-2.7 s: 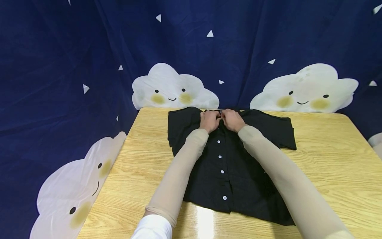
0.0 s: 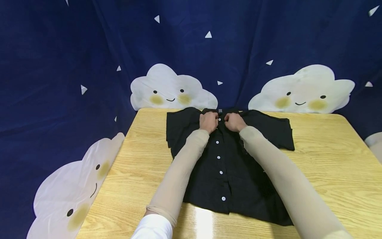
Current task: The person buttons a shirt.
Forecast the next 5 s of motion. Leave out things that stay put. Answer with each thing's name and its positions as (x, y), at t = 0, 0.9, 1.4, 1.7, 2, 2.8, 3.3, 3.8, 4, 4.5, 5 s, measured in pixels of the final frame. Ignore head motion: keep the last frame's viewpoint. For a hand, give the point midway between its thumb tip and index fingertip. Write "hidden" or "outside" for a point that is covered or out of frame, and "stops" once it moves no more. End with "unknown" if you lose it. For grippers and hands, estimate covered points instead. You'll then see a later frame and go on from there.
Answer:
left hand: (219, 119) (216, 123) (217, 125) (216, 127) (217, 128) (215, 128) (215, 127) (215, 127) (215, 127) (216, 127) (218, 128)
right hand: (227, 121) (225, 124) (224, 123) (224, 123) (224, 124) (223, 127) (224, 129) (223, 124) (222, 127) (225, 125) (224, 131)

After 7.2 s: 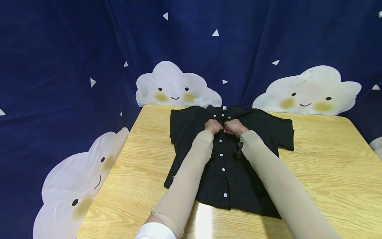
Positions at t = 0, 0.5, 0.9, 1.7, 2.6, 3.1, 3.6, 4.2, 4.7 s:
left hand: (222, 128) (221, 128) (223, 128) (221, 128) (220, 128) (218, 133) (219, 139) stops

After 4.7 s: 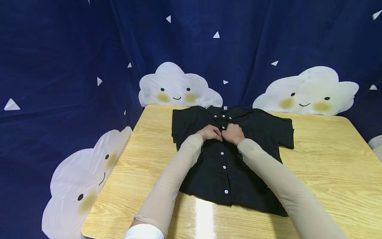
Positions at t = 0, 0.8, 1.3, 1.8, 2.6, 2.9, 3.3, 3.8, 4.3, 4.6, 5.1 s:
right hand: (227, 133) (229, 140) (230, 141) (229, 139) stops

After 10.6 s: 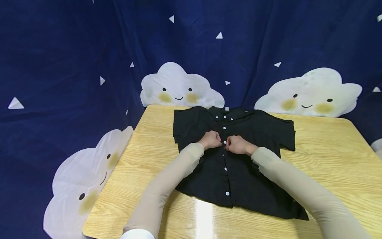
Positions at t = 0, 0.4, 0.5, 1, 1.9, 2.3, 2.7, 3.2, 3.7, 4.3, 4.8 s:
left hand: (222, 144) (222, 152) (222, 152) (225, 155) (225, 155) (227, 157) (226, 157) (227, 157) (225, 156) (225, 156) (227, 154)
right hand: (228, 148) (226, 155) (226, 156) (228, 158) stops

